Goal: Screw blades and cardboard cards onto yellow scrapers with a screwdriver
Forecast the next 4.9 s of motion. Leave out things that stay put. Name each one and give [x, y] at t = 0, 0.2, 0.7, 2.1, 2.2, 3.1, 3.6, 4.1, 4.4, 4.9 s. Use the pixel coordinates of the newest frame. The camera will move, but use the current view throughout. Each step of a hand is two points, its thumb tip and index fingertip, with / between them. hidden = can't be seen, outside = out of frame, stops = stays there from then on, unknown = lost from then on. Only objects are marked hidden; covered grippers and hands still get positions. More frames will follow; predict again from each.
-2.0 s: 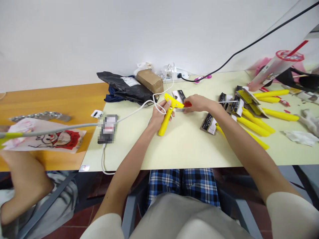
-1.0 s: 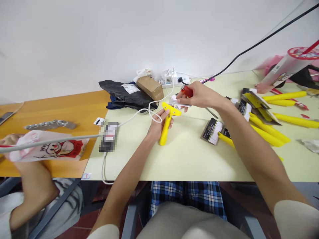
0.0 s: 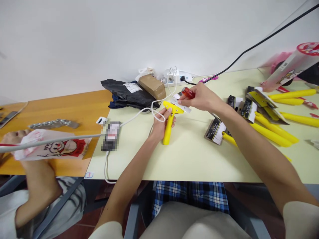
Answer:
right hand: [179, 104]/[183, 103] [179, 103]/[182, 103] [178, 103]/[183, 104] [183, 101]/[189, 102] [183, 102]/[189, 102] [182, 106]/[191, 106] [184, 101]/[191, 102] [182, 102]/[190, 103] [181, 105]/[190, 104] [178, 107]/[185, 107]

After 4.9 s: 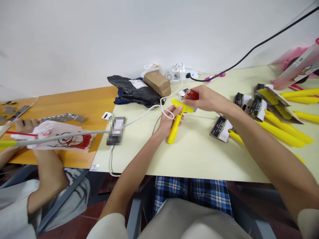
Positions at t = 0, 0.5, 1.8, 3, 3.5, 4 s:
yellow scraper: [177, 120] [178, 122] [178, 122] [176, 121] [184, 107] [185, 103]
red-handled screwdriver: [194, 96] [195, 96] [196, 97] [195, 97] [202, 89] [198, 92]
metal scraper blade: [187, 106] [187, 106] [186, 106] [183, 103] [190, 97] hidden
left hand: [184, 106]/[182, 108] [186, 109]/[185, 111] [185, 109]/[182, 110] [183, 107]/[181, 109] [194, 117]/[186, 98] [187, 115]/[189, 103]
right hand: [184, 103]/[191, 103] [183, 104]/[186, 104] [185, 106]/[193, 105] [182, 104]/[188, 105] [187, 97]/[192, 99] [180, 96]/[193, 102]

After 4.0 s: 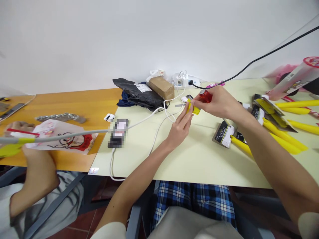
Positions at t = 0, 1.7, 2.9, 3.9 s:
yellow scraper: [191, 108] [175, 120] [180, 124] [181, 125]
red-handled screwdriver: [205, 98] [214, 93] [226, 91] [231, 88]
metal scraper blade: hidden [176, 104] [182, 106] [186, 107]
left hand: [192, 120]/[195, 108] [179, 108]/[170, 110] [185, 113]/[176, 114] [187, 115]/[179, 115]
right hand: [187, 101]/[199, 108] [200, 90]/[203, 95] [216, 78]/[215, 89] [223, 74]/[221, 85]

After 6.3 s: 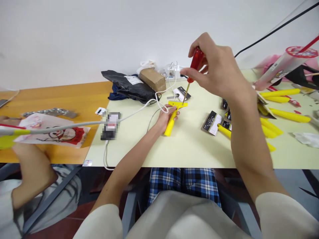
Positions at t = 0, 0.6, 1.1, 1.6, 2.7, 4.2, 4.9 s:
red-handled screwdriver: [192, 76] [197, 79] [197, 78] [199, 78] [198, 78] [195, 78] [195, 78]
right hand: [186, 75]/[187, 59] [192, 79]/[186, 64] [193, 79]/[193, 61] [193, 76]/[192, 61] [194, 78]/[192, 62] stops

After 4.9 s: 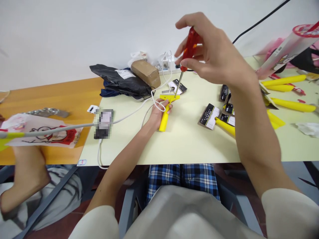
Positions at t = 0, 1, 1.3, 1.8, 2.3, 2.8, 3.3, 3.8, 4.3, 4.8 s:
yellow scraper: [165, 112] [165, 113] [162, 110] [154, 104] [156, 106] [163, 111] [166, 112] stops
red-handled screwdriver: [185, 64] [179, 64] [177, 62] [182, 61] [180, 66] [189, 51] [182, 60] stops
metal scraper blade: [170, 94] [170, 94] [165, 91] [153, 86] [158, 88] [170, 94] [175, 96] stops
left hand: [172, 100]/[163, 101] [171, 100]/[162, 101] [167, 97]/[158, 98] [155, 93]/[148, 95] [160, 94]/[153, 96] [170, 101]/[163, 100] [174, 103]/[166, 102] stops
right hand: [183, 67]/[173, 36] [177, 71]/[172, 43] [174, 72]/[177, 45] [179, 65]/[183, 44] [178, 68]/[180, 53] [185, 47]/[200, 25] [180, 61]/[183, 37] stops

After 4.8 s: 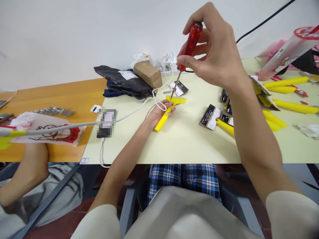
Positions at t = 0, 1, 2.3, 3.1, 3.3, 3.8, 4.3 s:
red-handled screwdriver: [184, 62] [183, 62] [187, 61] [188, 60] [187, 61] [187, 62] [191, 56]
right hand: [182, 63]/[185, 41] [182, 61]/[186, 38] [185, 58]/[194, 39] [184, 56]/[191, 37] [183, 57]/[191, 38] [183, 59]/[191, 39] [187, 52]/[192, 29]

